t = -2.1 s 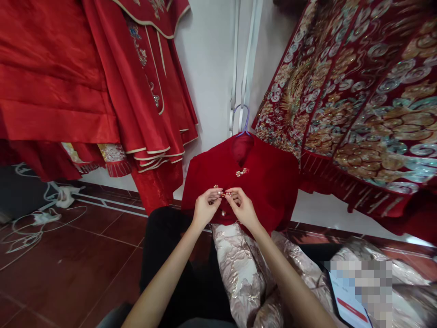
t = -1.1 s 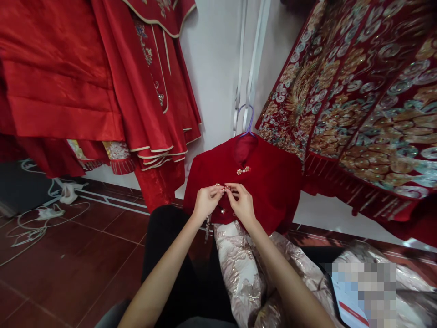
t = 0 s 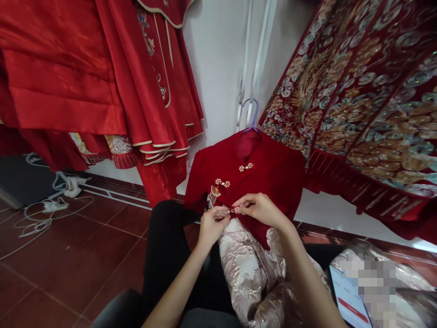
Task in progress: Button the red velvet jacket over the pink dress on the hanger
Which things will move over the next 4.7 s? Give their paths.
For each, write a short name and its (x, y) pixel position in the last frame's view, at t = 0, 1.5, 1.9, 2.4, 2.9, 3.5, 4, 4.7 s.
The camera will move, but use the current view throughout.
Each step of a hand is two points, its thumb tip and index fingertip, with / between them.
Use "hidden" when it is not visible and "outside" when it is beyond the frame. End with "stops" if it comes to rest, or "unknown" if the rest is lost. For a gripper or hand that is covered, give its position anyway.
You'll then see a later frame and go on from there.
red velvet jacket: (249, 180) (248, 183) (249, 180) (250, 179) (253, 181) (253, 180) (254, 180) (259, 180)
left hand: (230, 217)/(229, 211) (214, 203)/(212, 202) (228, 213)/(228, 211) (231, 214)/(229, 213) (225, 183)/(225, 182) (227, 187)/(228, 184) (226, 184)/(228, 187) (250, 169)/(251, 169)
right hand: (236, 209)/(233, 206) (256, 191)/(254, 190) (234, 211)/(235, 209) (233, 213)/(234, 210) (249, 218)/(250, 214) (255, 200)/(253, 198) (255, 200)/(254, 199) (259, 192)/(256, 190)

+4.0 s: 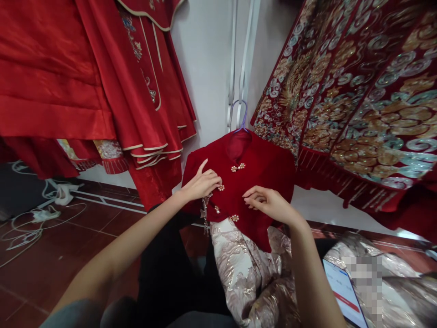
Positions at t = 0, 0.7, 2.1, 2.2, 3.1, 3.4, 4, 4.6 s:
red velvet jacket: (243, 181) (248, 181) (237, 150) (237, 151) (202, 191) stops
pink brocade dress: (240, 266) (240, 266) (240, 266) (240, 266) (242, 236) (242, 232) (245, 230) (245, 234)
left hand: (219, 186)/(221, 189) (242, 170)/(242, 170) (212, 152)/(211, 155) (203, 155)/(200, 156) (192, 178)/(193, 180) (209, 176)/(208, 184) (200, 155)/(204, 158) (201, 154)/(203, 160)
right hand: (247, 200)/(245, 199) (250, 192)/(248, 190) (274, 161)/(277, 155) (274, 159)/(278, 151) (288, 172)/(285, 172) (287, 184)/(282, 185) (293, 182)/(293, 182) (309, 179)/(307, 176)

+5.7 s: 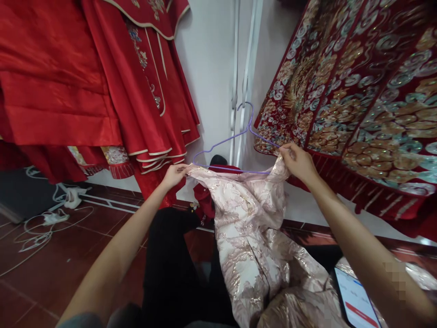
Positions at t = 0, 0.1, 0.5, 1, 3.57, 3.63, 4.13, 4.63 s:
red velvet jacket: (205, 199) (205, 199) (205, 199) (205, 199) (229, 162) (229, 160) (230, 164) (247, 164)
left hand: (193, 168)/(192, 168) (193, 168)/(192, 168) (192, 164)/(193, 163) (207, 156)/(206, 148) (202, 142)/(201, 140) (203, 143)/(201, 141) (213, 142)/(210, 151) (218, 144)/(209, 153)
right hand: (282, 150)/(280, 150) (281, 150)/(280, 150) (281, 150)/(280, 150) (287, 159)/(284, 153) unknown

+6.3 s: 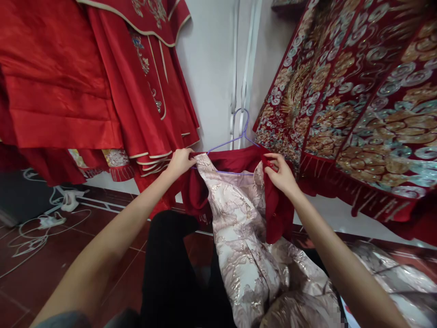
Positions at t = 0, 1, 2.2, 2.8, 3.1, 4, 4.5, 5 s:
red velvet jacket: (244, 161) (255, 177) (248, 194) (248, 195) (248, 196) (249, 196) (247, 195) (246, 184)
left hand: (195, 160)/(196, 156) (230, 177)/(231, 173) (231, 178)/(232, 175) (234, 176)/(234, 176) (235, 176)/(237, 175) (241, 179)/(237, 177) (241, 178)/(241, 179) (231, 191)/(227, 180)
right hand: (265, 168)/(265, 158) (232, 183)/(234, 177) (238, 175)/(232, 172) (237, 176)/(237, 171) (239, 177)/(238, 171) (240, 177)/(239, 171) (242, 175)/(242, 169) (245, 199)/(246, 190)

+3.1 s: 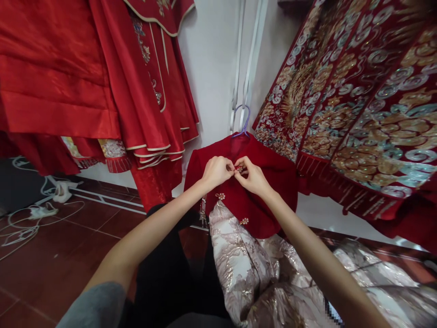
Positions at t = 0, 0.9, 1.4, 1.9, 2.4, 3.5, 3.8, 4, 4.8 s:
red velvet jacket: (244, 191) (245, 191) (243, 190) (243, 180) (246, 177) stops
left hand: (233, 171)/(235, 171) (238, 175)/(234, 173) (238, 174)/(238, 175) (227, 186)/(224, 175) (219, 200)/(220, 195) (216, 192)/(214, 187) (213, 191)/(209, 182) (213, 191)/(211, 183) (213, 186)/(213, 182)
right hand: (236, 173)/(236, 167) (238, 172)/(236, 166) (240, 171)/(240, 165) (241, 194)/(242, 185) (244, 194)/(247, 191) (218, 193)/(221, 183) (217, 191)/(219, 183) (218, 188)/(217, 184) (216, 185)/(215, 181)

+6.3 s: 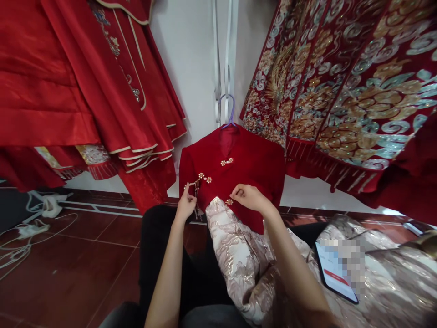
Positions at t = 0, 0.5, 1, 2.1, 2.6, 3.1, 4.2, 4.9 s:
left hand: (196, 199)/(190, 183) (200, 199)/(190, 184) (202, 198)/(190, 183) (218, 206)/(217, 194) (218, 208)/(215, 201) (222, 207)/(217, 199) (220, 201)/(219, 197) (219, 200)/(217, 195)
right hand: (232, 196)/(232, 198) (231, 206)/(231, 207) (231, 206)/(230, 206) (231, 194)/(235, 194) (222, 198)/(229, 197) (222, 199)/(228, 197) stops

